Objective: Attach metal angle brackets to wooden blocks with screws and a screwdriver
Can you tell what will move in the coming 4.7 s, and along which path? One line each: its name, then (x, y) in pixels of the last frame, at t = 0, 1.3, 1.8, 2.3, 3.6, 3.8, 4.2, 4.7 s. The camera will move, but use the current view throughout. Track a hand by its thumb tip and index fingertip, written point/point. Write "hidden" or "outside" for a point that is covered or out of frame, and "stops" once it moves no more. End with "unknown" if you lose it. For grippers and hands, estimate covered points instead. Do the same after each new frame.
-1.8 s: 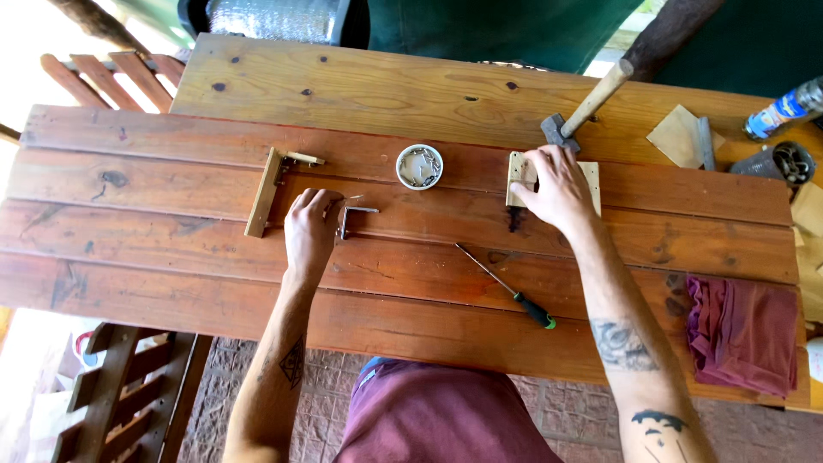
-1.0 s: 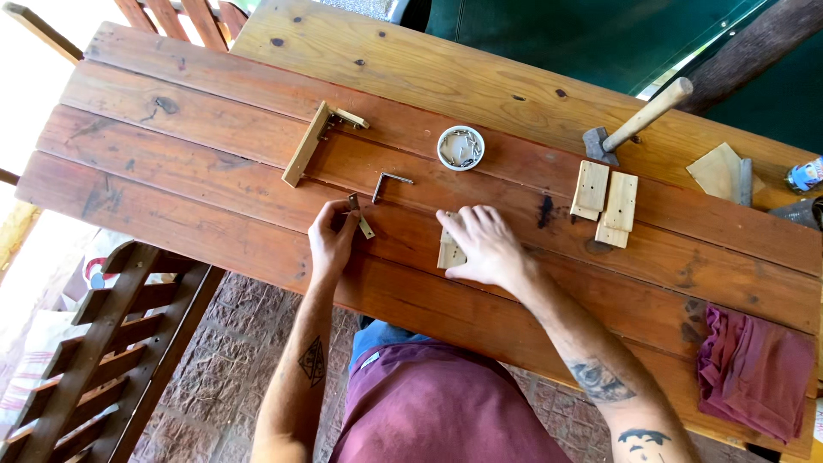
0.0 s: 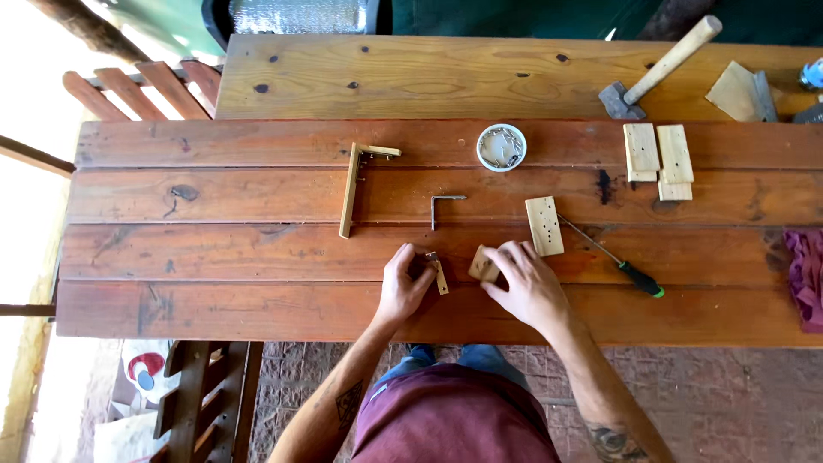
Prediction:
metal angle bracket: (438, 273) (489, 247) (492, 250) (492, 250) (502, 241) stops
small wooden block: (485, 264) (487, 264) (486, 264) (484, 260) (490, 250) stops
left hand: (431, 264)/(428, 258) (484, 244)/(470, 243) (484, 246)/(471, 241) (488, 271)/(479, 246) (498, 261)/(499, 233) (499, 261)/(499, 234) stops
right hand: (488, 288)/(481, 256) (503, 267)/(504, 262) (505, 268)/(510, 268) (507, 267)/(511, 267) (510, 263)/(509, 245) (508, 263)/(508, 246) (526, 210)/(524, 201) (501, 153)/(500, 147)

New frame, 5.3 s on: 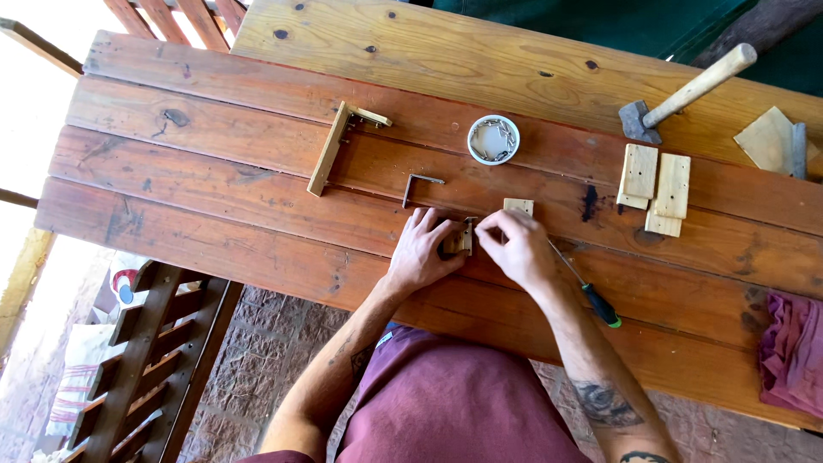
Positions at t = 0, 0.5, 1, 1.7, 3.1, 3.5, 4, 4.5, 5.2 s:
green and black screwdriver: (584, 286) (584, 286) (603, 272) (638, 248) (497, 233) (506, 233) (492, 231) (488, 229) (496, 226)
right hand: (479, 226)/(483, 224) (471, 237)/(471, 237) (529, 244)/(524, 228) (645, 262)/(672, 236) (502, 233)/(518, 210) (509, 230)/(528, 208) (517, 228)/(515, 196) (501, 229)/(513, 211) (507, 230)/(525, 216)

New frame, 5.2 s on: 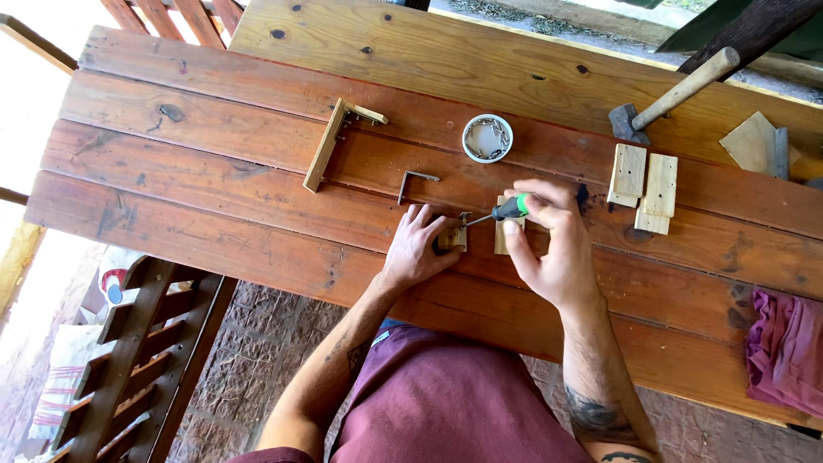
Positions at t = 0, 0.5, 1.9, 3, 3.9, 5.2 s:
green and black screwdriver: (496, 213) (486, 219) (491, 215) (484, 212) (479, 210) (477, 216)
right hand: (507, 219)/(524, 205) (491, 226)/(505, 209) (502, 217)/(512, 200) (484, 216)/(503, 190) (482, 213)/(492, 196) (473, 221)/(488, 201)

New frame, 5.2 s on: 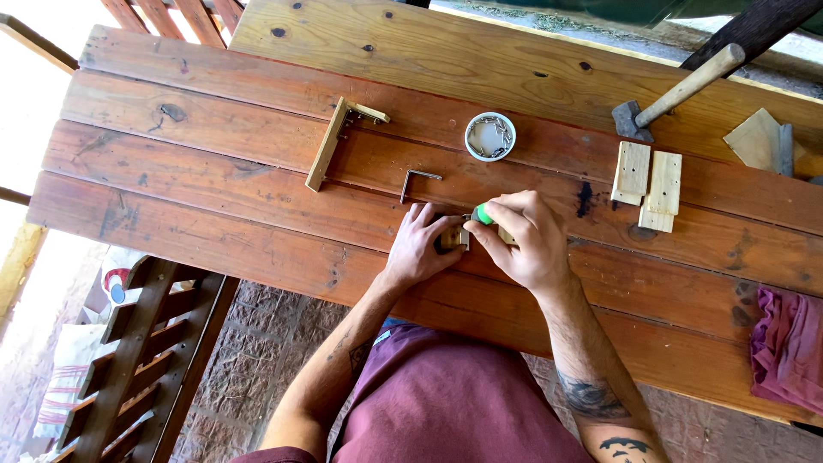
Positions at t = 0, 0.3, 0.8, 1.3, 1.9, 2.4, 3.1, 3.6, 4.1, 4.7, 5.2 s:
metal angle bracket: (465, 235) (465, 234) (466, 233) (466, 235) (465, 233) (465, 236) (465, 236) (465, 233) (464, 234) (467, 226) (472, 208)
small wooden block: (454, 238) (454, 238) (454, 237) (454, 237) (453, 237) (453, 237) (453, 239) (453, 237) (453, 236) (456, 230) (460, 213)
green and black screwdriver: (478, 216) (481, 214) (481, 216) (483, 215) (474, 215) (479, 217) (473, 216) (474, 217) (469, 220) (490, 216) (510, 200)
right hand: (475, 220)/(489, 201) (480, 217)/(489, 201) (479, 221)/(486, 203) (475, 217)/(482, 202) (473, 219)/(471, 201) (479, 217)/(480, 204) (475, 218)/(481, 206) (480, 215)/(488, 201) (469, 224)/(475, 211) (490, 218)/(504, 203) (505, 200)/(521, 183)

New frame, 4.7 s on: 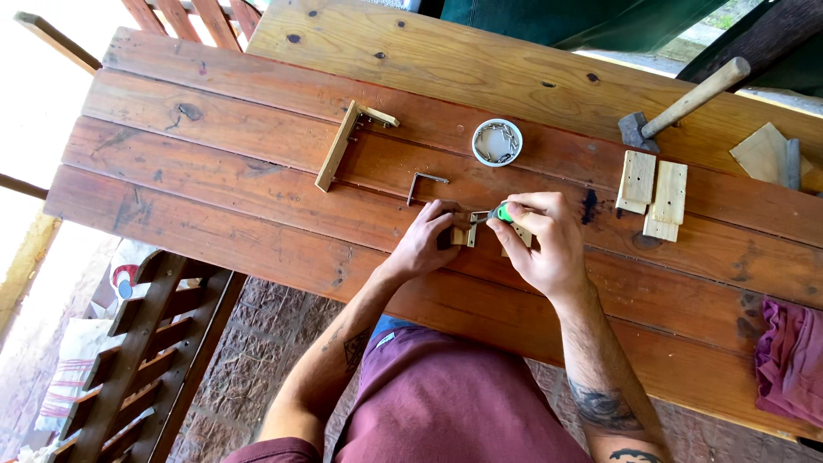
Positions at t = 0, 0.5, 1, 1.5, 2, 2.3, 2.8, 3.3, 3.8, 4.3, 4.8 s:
metal angle bracket: (472, 229) (478, 212) stops
small wooden block: (462, 233) (466, 217) stops
green and black screwdriver: (495, 213) (514, 199) (525, 193) (653, 233) (604, 251) stops
left hand: (460, 250)/(469, 222) (462, 238)/(462, 218) (468, 238)/(468, 214) (473, 233)/(476, 204) stops
right hand: (495, 218)/(509, 204) (510, 202)/(526, 185) (522, 202)/(537, 184) (671, 263)/(720, 276) (568, 249)/(571, 248) (480, 240)/(482, 221) (481, 236)/(483, 224) (509, 151)/(508, 151) (498, 158)/(495, 154) (517, 191)/(505, 180) (483, 230)/(481, 224)

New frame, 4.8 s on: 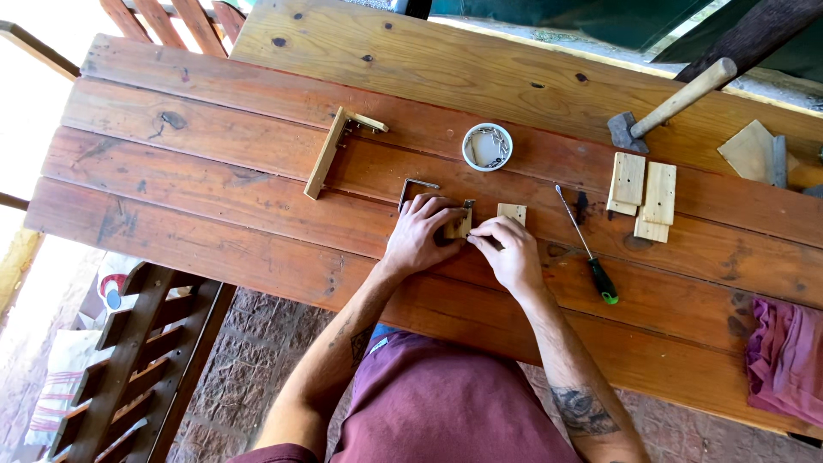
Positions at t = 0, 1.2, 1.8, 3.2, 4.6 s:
green and black screwdriver: (593, 260) (593, 260) (605, 253) (518, 244) (494, 255)
right hand: (472, 236)/(471, 231) (519, 233)/(518, 230) (614, 286)/(623, 272) (529, 250)/(544, 230) (504, 280)/(504, 267)

